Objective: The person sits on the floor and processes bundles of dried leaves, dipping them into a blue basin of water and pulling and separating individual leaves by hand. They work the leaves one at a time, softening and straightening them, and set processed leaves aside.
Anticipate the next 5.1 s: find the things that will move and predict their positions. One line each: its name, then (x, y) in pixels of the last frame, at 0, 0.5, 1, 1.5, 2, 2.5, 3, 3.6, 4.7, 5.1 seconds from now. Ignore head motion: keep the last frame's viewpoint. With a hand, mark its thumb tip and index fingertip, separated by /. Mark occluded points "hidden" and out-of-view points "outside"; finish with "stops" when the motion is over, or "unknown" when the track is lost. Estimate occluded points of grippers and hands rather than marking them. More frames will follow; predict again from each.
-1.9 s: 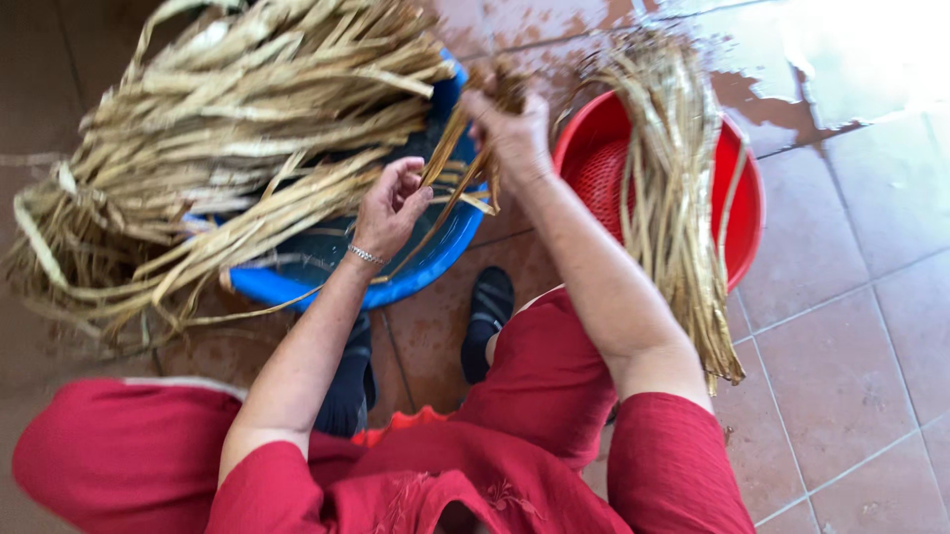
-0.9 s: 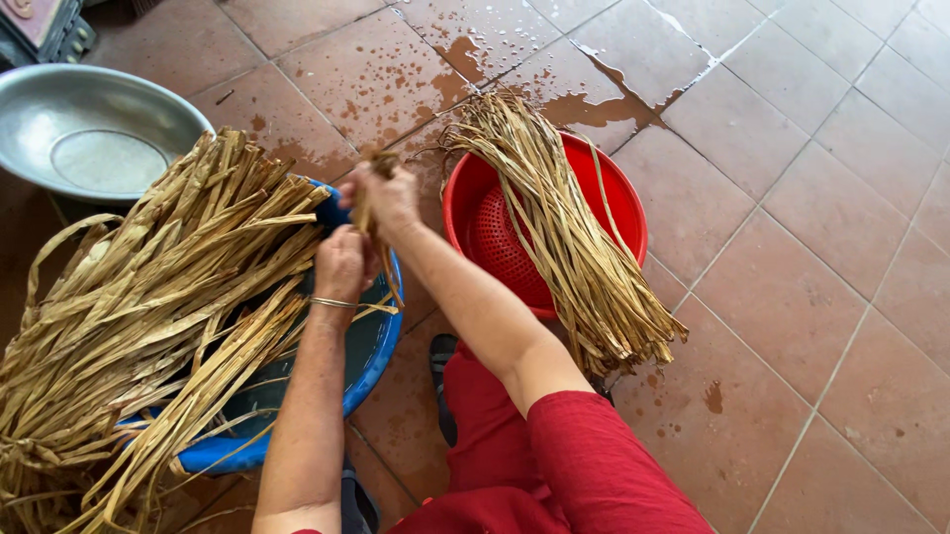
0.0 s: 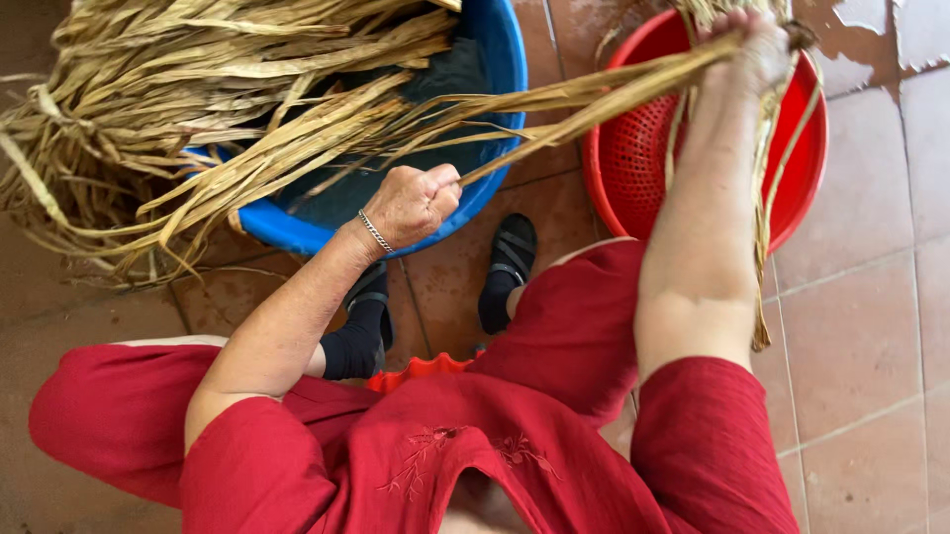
thick bunch of long dried leaves: (572, 98) (587, 103) (531, 96) (516, 115) (537, 108) (523, 120) (518, 120) (528, 119) (591, 99) (505, 105)
left hand: (460, 191)/(454, 195) (389, 211)/(379, 217) (357, 170)/(355, 169) (358, 134)/(353, 125) (464, 130)/(466, 117) (471, 69)/(481, 87) (499, 67)/(502, 80) (513, 71)/(515, 100) (326, 201)/(329, 208) (328, 141)/(323, 136)
right hand: outside/(755, 9) (845, 48)/(829, 43) (622, 33)/(633, 27) (514, 57)/(519, 56) (531, 25)/(532, 23) (507, 55)/(502, 51) (506, 41)/(500, 46) (539, 18)/(530, 29) unknown

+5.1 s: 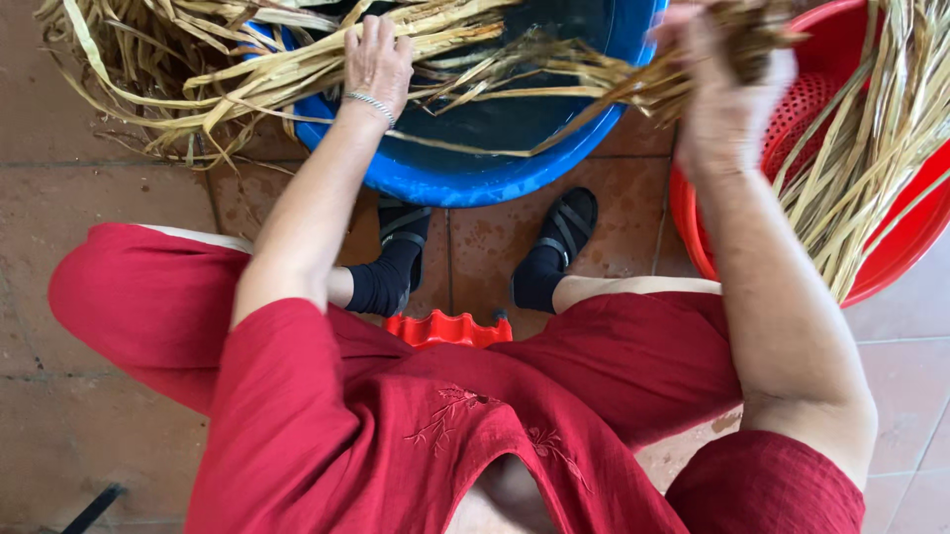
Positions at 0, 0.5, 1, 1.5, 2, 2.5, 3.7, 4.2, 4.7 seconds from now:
thick bunch of long dried leaves: (631, 82) (624, 93) (626, 83) (638, 85) (628, 95) (638, 120) (704, 100) (716, 107) (708, 82)
left hand: (405, 57)/(400, 49) (434, 37)/(437, 38) (518, 77)/(528, 61) (508, 16)/(504, 1) (588, 32)/(588, 48) (632, 30)/(631, 56) (596, 155)/(580, 177) (461, 172)/(447, 186) (412, 118)/(404, 115)
right hand: (706, 32)/(715, 27) (645, 14)/(649, 5) outside (663, 0)/outside (646, 19)/outside (665, 16)/(646, 17) unknown

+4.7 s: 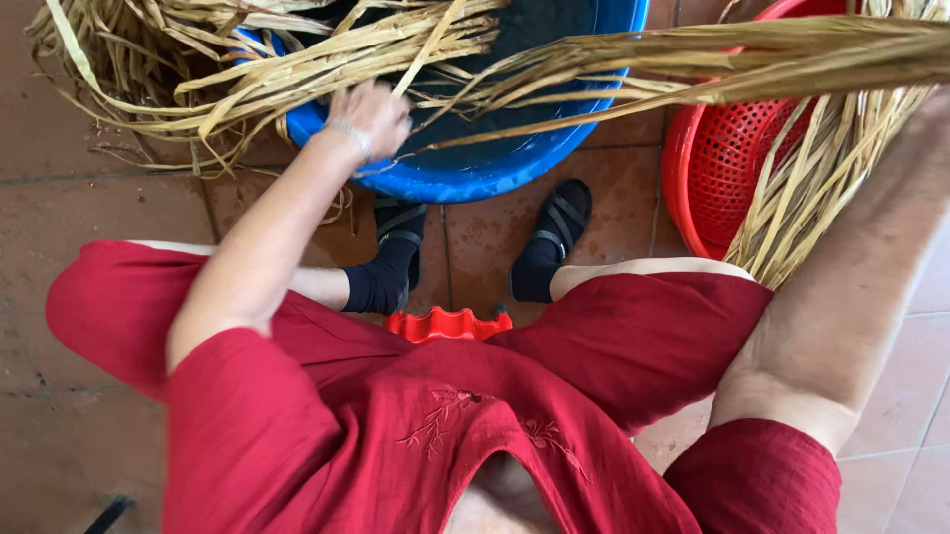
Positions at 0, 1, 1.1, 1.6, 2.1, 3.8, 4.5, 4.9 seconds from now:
thick bunch of long dried leaves: (698, 67) (624, 71) (624, 68) (610, 88) (606, 83) (723, 84) (780, 100) (791, 105)
left hand: (405, 116)/(397, 114) (513, 77)/(516, 75) (526, 77)/(534, 73) (572, 15)/(576, 27) (614, 2)/(614, 20) (479, 152)/(471, 159) (535, 150)/(559, 23) (547, 129)/(556, 111)
right hand: (938, 15)/(948, 10) outside outside (610, 10)/outside outside outside outside outside

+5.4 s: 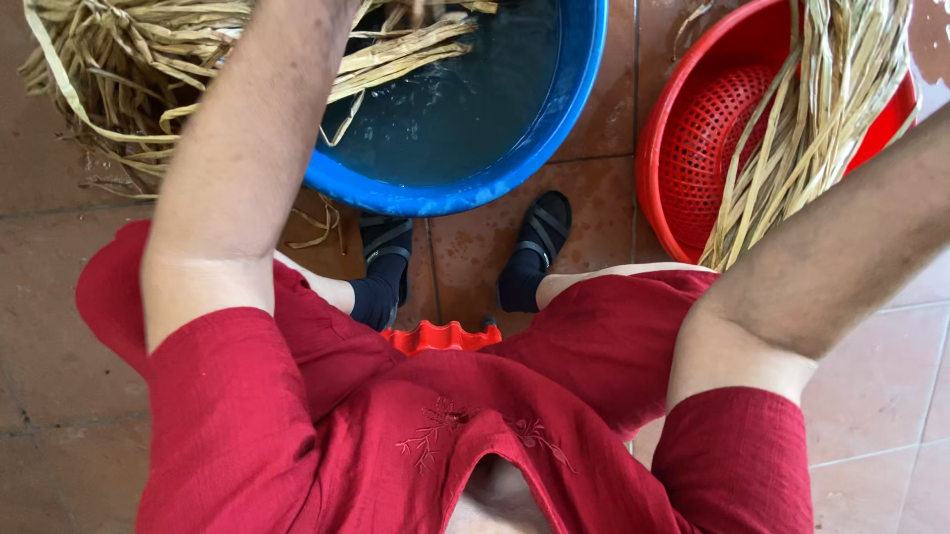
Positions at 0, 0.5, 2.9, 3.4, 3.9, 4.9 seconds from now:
thick bunch of long dried leaves: (556, 78) (388, 52) hidden outside (838, 262) (732, 278)
right hand: outside/(947, 64) (658, 1)/(631, 0) unknown

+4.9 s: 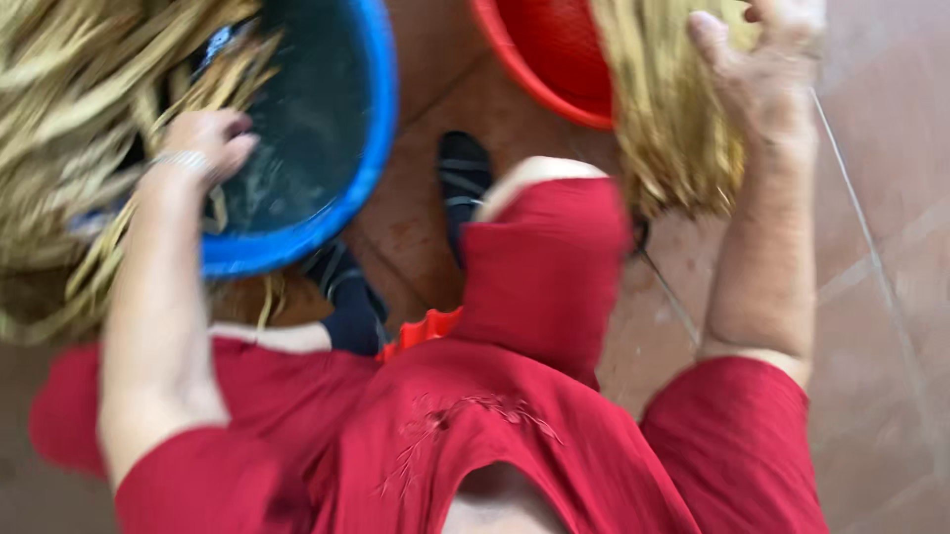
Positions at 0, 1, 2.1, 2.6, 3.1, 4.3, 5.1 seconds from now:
thin bunch of long dried leaves: hidden (324, 23) outside outside outside (301, 105) (273, 139)
left hand: (254, 140)/(250, 122) (318, 63)/(323, 48) outside/(337, 3) (266, 101)/(276, 112) (260, 182)/(260, 185) outside (185, 16)/(233, 18)
right hand: (692, 35)/(727, 13) outside unknown

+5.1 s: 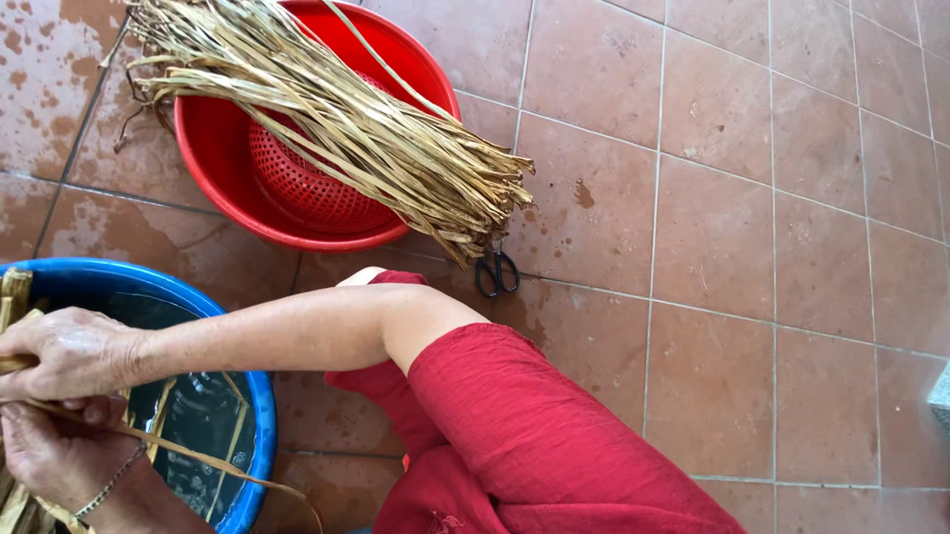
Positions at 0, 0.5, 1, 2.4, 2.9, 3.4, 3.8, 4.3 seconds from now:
thin bunch of long dried leaves: (141, 435) (135, 432) (146, 417) (223, 272) (198, 266) (178, 273) (164, 278) (174, 307)
left hand: (8, 407)/(50, 380) (10, 401)/(29, 383) (46, 343)/(80, 360) (188, 435)/(201, 443) (145, 502)/(170, 508) (172, 427)/(161, 426) (131, 415)/(128, 410) (25, 418)/(20, 424)

